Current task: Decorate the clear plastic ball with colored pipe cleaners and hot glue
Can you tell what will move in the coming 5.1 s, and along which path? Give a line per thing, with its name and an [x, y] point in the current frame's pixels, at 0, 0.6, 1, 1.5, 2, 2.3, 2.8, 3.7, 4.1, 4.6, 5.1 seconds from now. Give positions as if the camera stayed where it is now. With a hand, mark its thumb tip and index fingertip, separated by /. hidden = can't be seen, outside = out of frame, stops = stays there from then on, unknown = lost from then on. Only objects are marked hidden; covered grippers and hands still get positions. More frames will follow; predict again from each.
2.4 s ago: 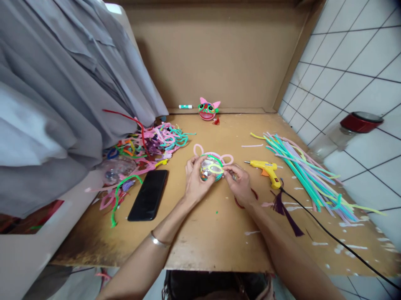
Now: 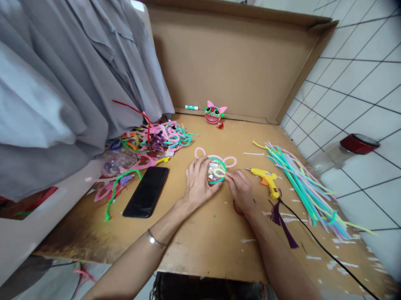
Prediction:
left hand: [221, 181]/[212, 161] [219, 181]/[214, 161] [220, 180]/[214, 161] [220, 180]/[213, 160] [220, 182]/[214, 160] [215, 179]/[215, 161] [213, 177]/[214, 160] [213, 177]/[215, 161] [214, 177]/[215, 162] [216, 178]/[217, 164] [215, 177]/[215, 171]

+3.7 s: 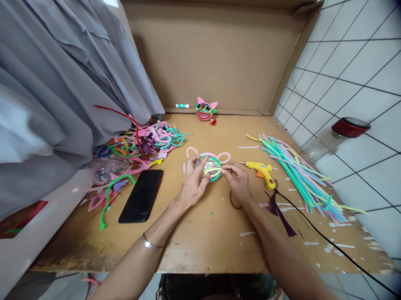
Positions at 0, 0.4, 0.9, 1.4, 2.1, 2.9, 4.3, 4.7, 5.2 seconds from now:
left hand: [207, 174]/[208, 158] [208, 175]/[208, 159] [210, 175]/[210, 161] [209, 175]/[209, 168] [209, 174]/[209, 170] [209, 174]/[211, 170] [210, 173]/[211, 167] [211, 176]/[206, 161] [210, 173]/[206, 163]

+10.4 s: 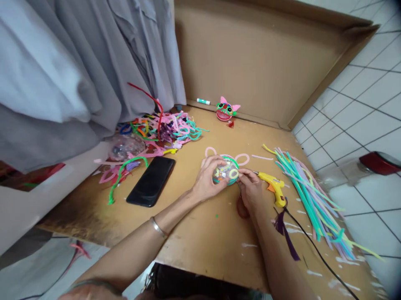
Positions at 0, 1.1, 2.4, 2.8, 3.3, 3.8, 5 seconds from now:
right hand: [238, 175]/[239, 173] [238, 176]/[239, 173] [240, 173]/[239, 174] [239, 173]/[239, 175] [236, 174]/[236, 175] [234, 175]/[234, 177] [233, 175]/[232, 176]

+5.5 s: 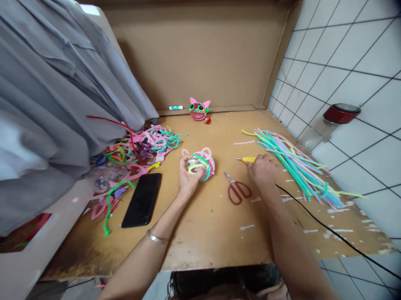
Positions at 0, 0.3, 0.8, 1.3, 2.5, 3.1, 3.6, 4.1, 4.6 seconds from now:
yellow hot glue gun: [258, 163] [259, 161] [257, 161] [234, 152] [228, 154] stops
left hand: [205, 166]/[193, 159] [202, 165]/[190, 159] [197, 163]/[186, 159] [197, 164]/[186, 158] [198, 167]/[190, 158] stops
right hand: [250, 163]/[257, 160] [253, 163]/[260, 163] [254, 165]/[264, 166] [231, 160]/[241, 155] [230, 162]/[235, 158] [232, 162]/[234, 158] stops

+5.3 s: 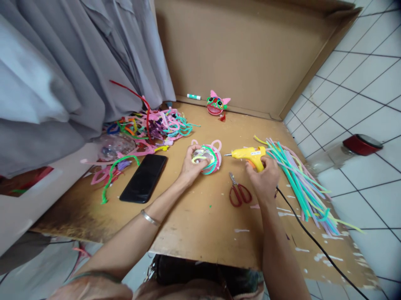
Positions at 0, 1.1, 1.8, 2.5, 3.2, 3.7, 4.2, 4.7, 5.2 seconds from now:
clear plastic ball decorated with pipe cleaners: [208, 159] [212, 162] [215, 163] [214, 165] [215, 164] [215, 164] [217, 164] [213, 164] [213, 163]
yellow hot glue gun: [252, 155] [258, 168] stops
left hand: [209, 161]/[200, 150] [210, 162]/[203, 152] [211, 162]/[210, 160] [212, 163]/[214, 163] [217, 161]/[213, 163] [220, 162]/[215, 164] [221, 160]/[217, 162] [197, 152]/[197, 156] [213, 166]/[203, 155]
right hand: [250, 163]/[256, 161] [211, 175]/[222, 155] [215, 174]/[222, 158] [215, 176]/[221, 157] [218, 173]/[222, 160] [221, 168]/[223, 160] [222, 166]/[226, 161] stops

